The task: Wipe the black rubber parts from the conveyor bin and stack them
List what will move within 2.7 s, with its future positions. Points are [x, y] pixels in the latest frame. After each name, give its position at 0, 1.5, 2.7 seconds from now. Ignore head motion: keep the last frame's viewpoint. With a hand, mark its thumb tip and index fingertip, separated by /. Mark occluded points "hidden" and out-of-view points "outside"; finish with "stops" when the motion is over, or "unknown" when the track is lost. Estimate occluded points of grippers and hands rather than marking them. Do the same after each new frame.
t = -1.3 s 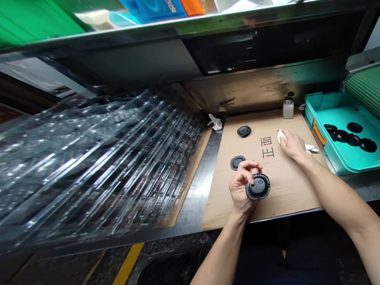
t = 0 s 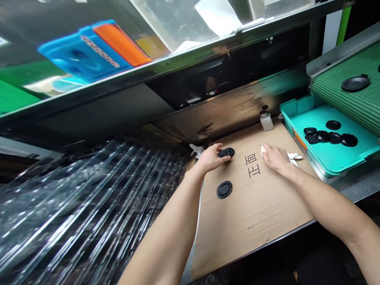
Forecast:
cream half-round sponge: [264, 150] [267, 159] [267, 159]
black oval rubber part: [224, 153] [289, 284] [282, 246]
black oval rubber part: [229, 154] outside [278, 253]
left hand: [230, 157]/[223, 145] [284, 272]/[291, 258] [274, 239]/[278, 239]
right hand: [265, 153]/[265, 150] outside outside

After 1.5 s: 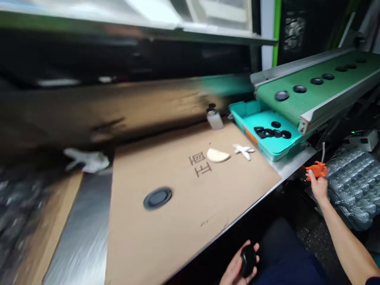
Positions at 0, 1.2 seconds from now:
black oval rubber part: [248, 260] [239, 237]
black oval rubber part: [249, 262] [236, 240]
orange air blow gun: [318, 169] [277, 246]
left hand: [242, 253]/[248, 240] [230, 233]/[234, 233]
right hand: [311, 171]/[308, 172] [278, 255]/[286, 257]

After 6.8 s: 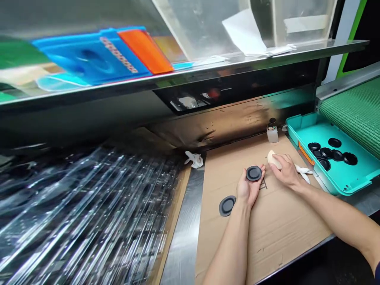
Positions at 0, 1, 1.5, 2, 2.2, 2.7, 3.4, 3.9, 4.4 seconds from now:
cream half-round sponge: [273, 159] [254, 176] [261, 168] [259, 168] [259, 173] [265, 162] [268, 168] [277, 178] [277, 178]
black oval rubber part: [254, 173] [256, 170] [253, 173] [255, 173] [258, 175] [259, 172] [250, 172] [243, 178] [265, 186]
white cloth-wrapped trimming tool: [303, 172] [303, 172] [303, 172] [303, 172] [303, 172] [303, 172] [303, 172] [286, 165] hidden
left hand: [245, 168]/[256, 165] [248, 170]/[254, 163] [248, 169]/[252, 161] [250, 169]/[258, 162] [254, 169]/[262, 163] [252, 170]/[259, 162] [240, 167]/[251, 162] [235, 172]/[251, 169] [259, 167]/[268, 183]
right hand: [271, 165]/[270, 156] [256, 184]/[251, 177] [259, 177]/[258, 170] [258, 179]/[256, 171] [259, 177]/[257, 170] [262, 174]/[261, 166] [269, 168]/[267, 166] [285, 163]/[287, 165] [265, 177]/[268, 179]

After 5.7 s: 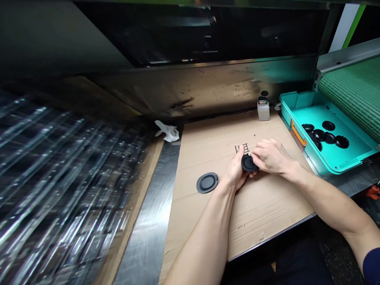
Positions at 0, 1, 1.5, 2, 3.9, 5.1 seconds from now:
cream half-round sponge: [265, 158] [265, 158] [265, 158] [265, 158] [265, 158] [244, 144]
black oval rubber part: [249, 163] [238, 160] [236, 156] [240, 156] hidden [218, 148]
black oval rubber part: hidden hidden hidden hidden [367, 71] [240, 154]
white cloth-wrapped trimming tool: hidden [275, 158] [279, 160] [278, 158] hidden [281, 153]
left hand: [245, 143]/[253, 162] [235, 150]/[251, 155] [233, 150]/[249, 150] [259, 159]/[223, 136] [368, 57]/[351, 62] [238, 146]/[248, 143]
right hand: [251, 155]/[255, 159] [270, 137]/[269, 142] [272, 142]/[273, 145] [273, 141]/[274, 145] [271, 146]/[273, 144] [246, 154]/[242, 144]

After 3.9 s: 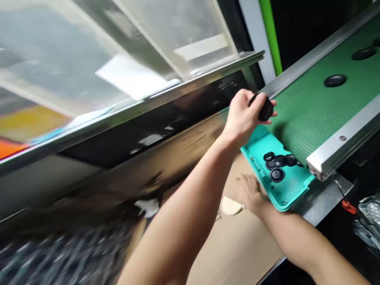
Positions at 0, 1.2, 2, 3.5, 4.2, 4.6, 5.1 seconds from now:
cream half-round sponge: [231, 207] [205, 199] [210, 194] [217, 194] stops
black oval rubber part: [262, 108] [202, 213] [206, 210] [207, 219] [211, 224] stops
white cloth-wrapped trimming tool: hidden [234, 200] [234, 200] [207, 212] [214, 213] [214, 213] [217, 210]
left hand: [260, 94]/[253, 100] [199, 204]/[206, 198] [198, 204]/[206, 197] [203, 211]/[214, 207] [203, 209]/[217, 214] [203, 209]/[216, 220] [201, 209]/[219, 217]
right hand: [231, 191]/[236, 186] [204, 213]/[201, 201] [207, 210]/[202, 209] [208, 210]/[211, 212] [216, 212]/[217, 216] stops

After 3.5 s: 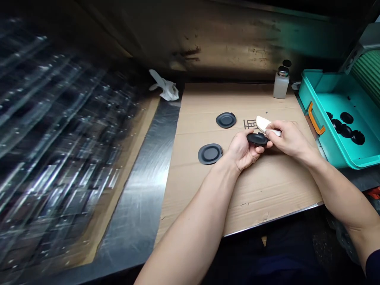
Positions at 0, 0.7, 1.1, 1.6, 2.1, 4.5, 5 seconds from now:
cream half-round sponge: [264, 123] [264, 123] [264, 123] [264, 123] [264, 123] [264, 123] [247, 135]
black oval rubber part: [257, 139] [264, 146] [267, 146] [267, 146] [262, 137] [201, 166] [201, 166]
black oval rubber part: hidden hidden hidden hidden hidden [253, 126] [242, 135]
white cloth-wrapped trimming tool: [273, 132] [273, 138] [275, 137] [276, 137] [279, 127] [302, 138] [302, 138]
left hand: [256, 130]/[269, 132] [263, 127]/[273, 141] [264, 127]/[272, 145] [266, 126]/[274, 144] [277, 144]/[255, 119] [236, 131]/[241, 116] [240, 122]/[254, 120]
right hand: [269, 131]/[266, 135] [270, 138]/[267, 142] [271, 137]/[268, 142] [273, 137]/[270, 142] [278, 126]/[277, 114] [265, 133]/[264, 123] [247, 144]/[244, 131]

